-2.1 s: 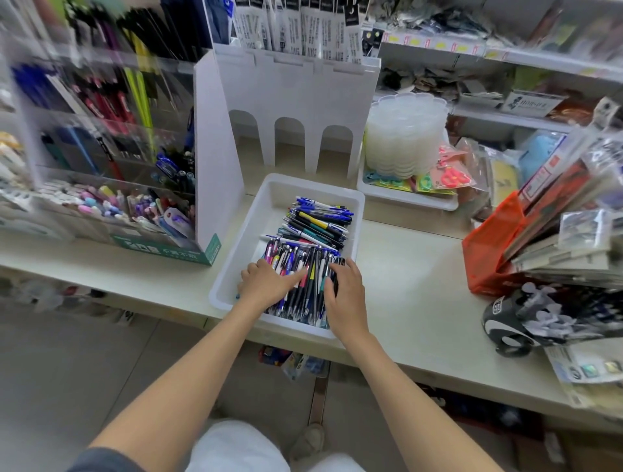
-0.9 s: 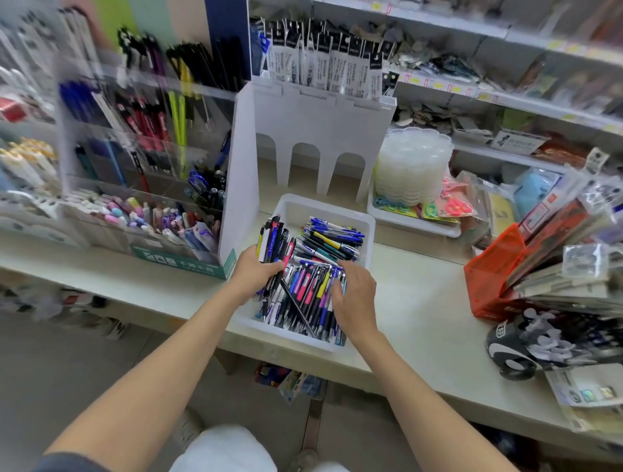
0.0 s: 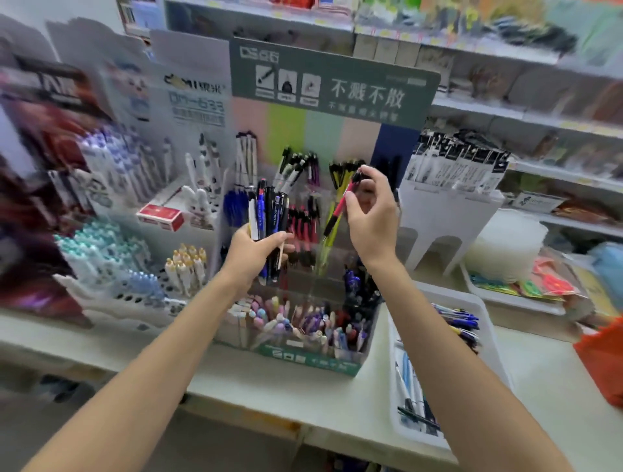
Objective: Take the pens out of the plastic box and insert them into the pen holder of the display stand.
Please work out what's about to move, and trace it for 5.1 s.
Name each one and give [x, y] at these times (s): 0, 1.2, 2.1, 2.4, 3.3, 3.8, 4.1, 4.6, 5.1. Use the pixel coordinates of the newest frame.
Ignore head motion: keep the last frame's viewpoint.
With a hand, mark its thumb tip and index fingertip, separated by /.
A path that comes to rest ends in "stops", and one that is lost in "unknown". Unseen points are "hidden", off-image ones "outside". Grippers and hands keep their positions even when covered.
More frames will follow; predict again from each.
first bunch of assorted pens: [267, 226] [248, 181] [235, 176] [215, 181] [315, 188] [309, 197] [303, 199] [285, 207] [318, 217]
white pen with black grip: hidden [270, 181] [297, 149] [281, 165] hidden hidden hidden hidden hidden
blue pen with black grip: hidden hidden hidden hidden hidden hidden [321, 195] [378, 202] [375, 244]
left hand: [285, 234]/[279, 231] [272, 187]/[269, 182] [253, 185]/[253, 179] [238, 190]/[240, 184] [335, 195]/[331, 196] [333, 205]/[327, 206] [324, 210]/[320, 203] [303, 217]/[301, 218] [338, 233]/[333, 229]
right hand: [349, 194]/[360, 171] [271, 222]/[282, 197] [317, 120]/[316, 114] [284, 147]/[291, 138] [421, 119]/[437, 95] [394, 168]/[392, 144] [324, 185]/[327, 168] [400, 187]/[403, 173] [383, 214]/[383, 202]

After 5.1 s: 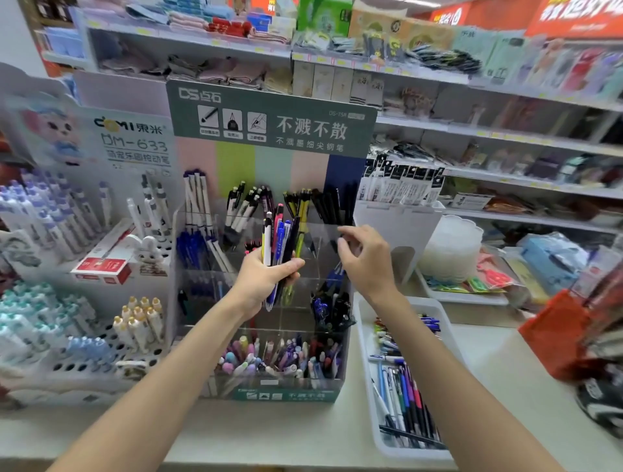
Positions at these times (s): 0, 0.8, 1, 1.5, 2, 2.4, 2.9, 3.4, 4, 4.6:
first bunch of assorted pens: [278, 250] [285, 233] [293, 235] [287, 234] [241, 228] [197, 223] [187, 226] [210, 223] [174, 249] [187, 244]
white pen with black grip: hidden [293, 224] [300, 225] [316, 233] [295, 230] [267, 200] [237, 205] hidden hidden hidden
white pen with blue trim: hidden hidden hidden hidden hidden hidden hidden [224, 223] [233, 264] hidden
translucent blue pen: hidden hidden hidden hidden hidden hidden [194, 225] [219, 232] [184, 249] [218, 241]
pink and black pen: hidden hidden hidden hidden hidden hidden [189, 208] [213, 204] [176, 234] [194, 234]
yellow and black pen: hidden hidden hidden hidden hidden hidden hidden hidden [161, 252] [179, 253]
left hand: [301, 264]/[295, 260] [303, 237]/[304, 232] [309, 234]/[309, 226] [307, 233]/[309, 232] [260, 229]/[261, 228] [216, 210]/[217, 220] [204, 221]/[201, 229] [226, 215]/[230, 218] [188, 246]/[195, 247] [206, 244]/[210, 243]
right hand: [342, 240]/[341, 228] [375, 167]/[386, 149] [349, 203]/[348, 187] [336, 205]/[339, 198] [304, 239]/[296, 231] [268, 214]/[271, 176] [243, 193]/[247, 174] [228, 203]/[228, 187] [227, 242]/[226, 231] [227, 217]/[230, 208]

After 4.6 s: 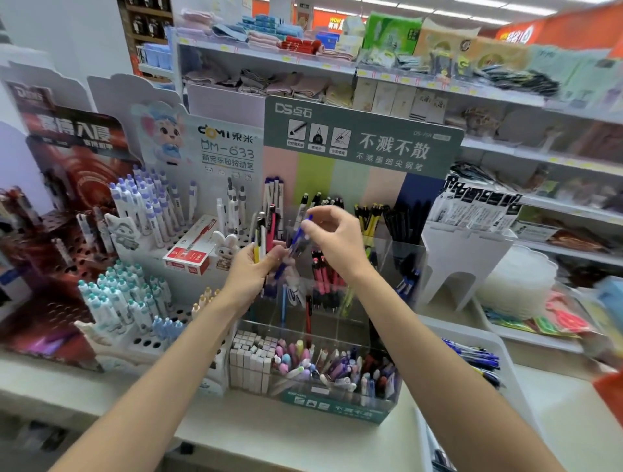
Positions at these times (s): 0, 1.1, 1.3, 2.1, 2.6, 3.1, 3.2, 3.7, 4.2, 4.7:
first bunch of assorted pens: [265, 245] [229, 248] [248, 250] [285, 248] [302, 250] [301, 239] [302, 236] [312, 237] [272, 231] [282, 230]
pink and black pen: [272, 236] [238, 239] [261, 242] [344, 256] hidden hidden hidden hidden hidden hidden
purple and black pen: hidden hidden hidden [294, 243] [309, 244] [366, 197] [351, 215] hidden hidden hidden
white pen with black grip: hidden hidden hidden [283, 245] [300, 246] [304, 235] [305, 233] [320, 223] [319, 198] [308, 219]
yellow and black pen: [257, 253] [218, 255] [241, 252] [276, 248] [292, 248] [295, 237] [297, 236] [311, 234] [272, 229] [282, 228]
left hand: [283, 247]/[284, 247] [238, 249]/[245, 255] [265, 248]/[267, 253] [296, 252]/[298, 253] [312, 253]/[316, 252] [315, 242]/[316, 245] [313, 241]/[319, 245] [320, 236]/[331, 235] [275, 229]/[288, 226] [283, 222]/[292, 219]
right hand: [304, 224]/[308, 216] [269, 239]/[270, 225] [269, 228]/[274, 211] [345, 242]/[353, 228] [331, 236]/[332, 219] [376, 187]/[388, 170] [355, 204]/[362, 187] [326, 212]/[326, 192] [325, 181]/[332, 167] [310, 207]/[306, 196]

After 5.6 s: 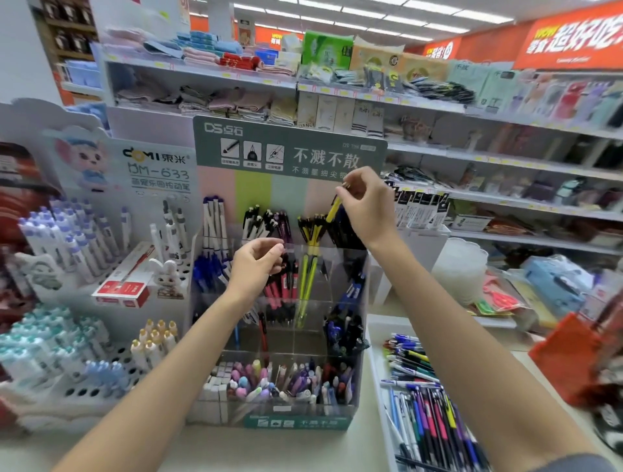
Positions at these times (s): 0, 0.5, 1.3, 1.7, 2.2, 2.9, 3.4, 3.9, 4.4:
second bunch of assorted pens: hidden hidden [423, 425] [423, 425] [423, 425] [425, 429] [419, 425] [426, 400] [400, 348]
yellow and black pen: hidden hidden hidden hidden hidden hidden hidden [418, 391] [392, 339]
left hand: [278, 247]/[282, 242] [301, 263]/[306, 264] [423, 422]/[387, 404] [433, 410]/[378, 402] [424, 422]/[397, 404] [439, 430]/[387, 412] [425, 430]/[383, 406] [432, 402]/[411, 395] [401, 351]/[388, 335]
right hand: [340, 190]/[346, 185] [364, 228]/[358, 218] [466, 422]/[460, 397] [468, 419]/[462, 399] [472, 418]/[464, 397] [471, 420]/[463, 399] [470, 422]/[463, 400] [469, 413]/[466, 387] [400, 332]/[396, 306]

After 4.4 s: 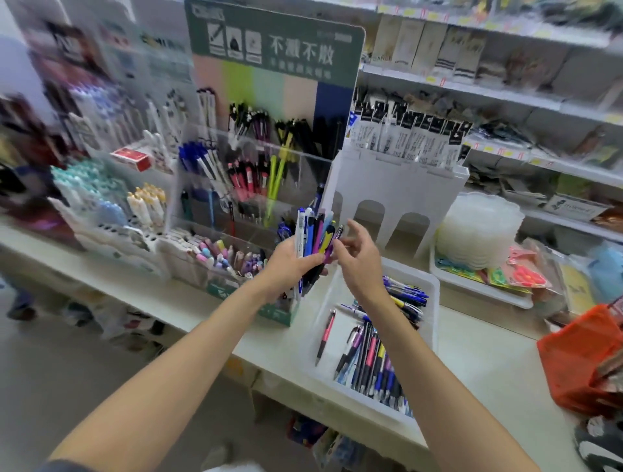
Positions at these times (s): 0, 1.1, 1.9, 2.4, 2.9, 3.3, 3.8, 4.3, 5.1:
second bunch of assorted pens: [312, 243] [198, 132] [217, 130] [215, 126] [151, 139] [142, 170] [166, 162] [201, 133] [203, 130]
yellow and black pen: [324, 244] [226, 136] [285, 141] hidden hidden hidden hidden hidden hidden
light blue pen: [323, 231] [217, 125] [241, 122] [239, 118] [214, 135] [198, 199] stops
purple and black pen: hidden [218, 131] [239, 126] [237, 122] [172, 135] [168, 165] [196, 160] [237, 129] hidden
left hand: [326, 256]/[325, 243] [222, 146]/[227, 145] [243, 141]/[247, 142] [243, 137]/[247, 142] [183, 147]/[188, 152] [170, 177]/[172, 186] [196, 168]/[203, 170] [231, 137]/[238, 144] [231, 137]/[238, 137]
right hand: [335, 241]/[346, 221] [269, 110]/[273, 101] [293, 123]/[295, 120] [273, 109]/[280, 90] [237, 120]/[248, 108] [203, 196]/[208, 187] [197, 153]/[204, 131] [243, 111]/[254, 96] [233, 119]/[237, 112]

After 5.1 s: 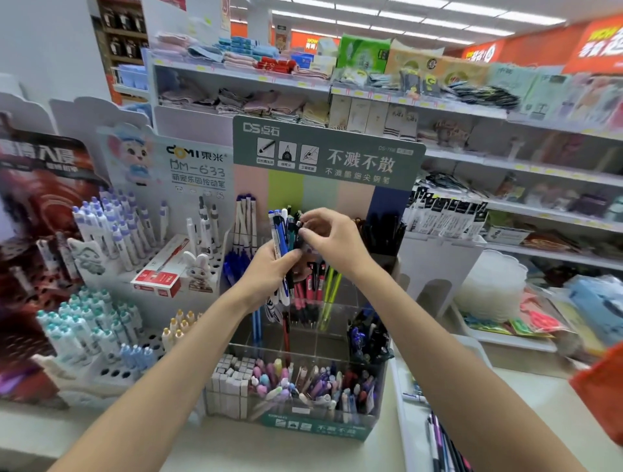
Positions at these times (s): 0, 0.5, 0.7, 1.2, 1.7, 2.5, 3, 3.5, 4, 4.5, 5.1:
second bunch of assorted pens: [284, 253] [261, 228] [292, 224] [327, 252] [319, 251] [231, 252] [252, 250] [233, 263] [163, 302] [194, 300] [231, 268]
black pen: [297, 248] [311, 253] [334, 255] [402, 203] hidden hidden hidden hidden hidden hidden hidden
white pen with black grip: hidden hidden hidden hidden [344, 248] [288, 234] hidden hidden hidden hidden hidden
teal and black pen: [291, 240] [271, 218] [302, 215] [335, 241] [330, 241] [247, 241] [287, 234] [323, 245] [228, 317] hidden hidden
white pen with blue trim: hidden hidden hidden hidden hidden hidden [262, 230] [239, 247] [176, 291] [215, 291] [270, 274]
left hand: [299, 250]/[306, 248] [278, 226]/[278, 233] [310, 221]/[311, 225] [343, 246]/[345, 252] [340, 245]/[345, 247] [252, 248]/[255, 252] [273, 243]/[280, 243] [247, 253]/[259, 252] [177, 296]/[192, 319] [210, 296]/[218, 297] [248, 249]/[247, 258]
right hand: [301, 231]/[301, 223] [331, 262]/[326, 248] [331, 263]/[327, 245] [397, 212]/[418, 173] [350, 232]/[351, 214] [296, 220]/[296, 215] [296, 213]/[300, 196] [336, 228]/[341, 215] [233, 307]/[234, 298] [232, 280]/[234, 260] [284, 289]/[277, 282]

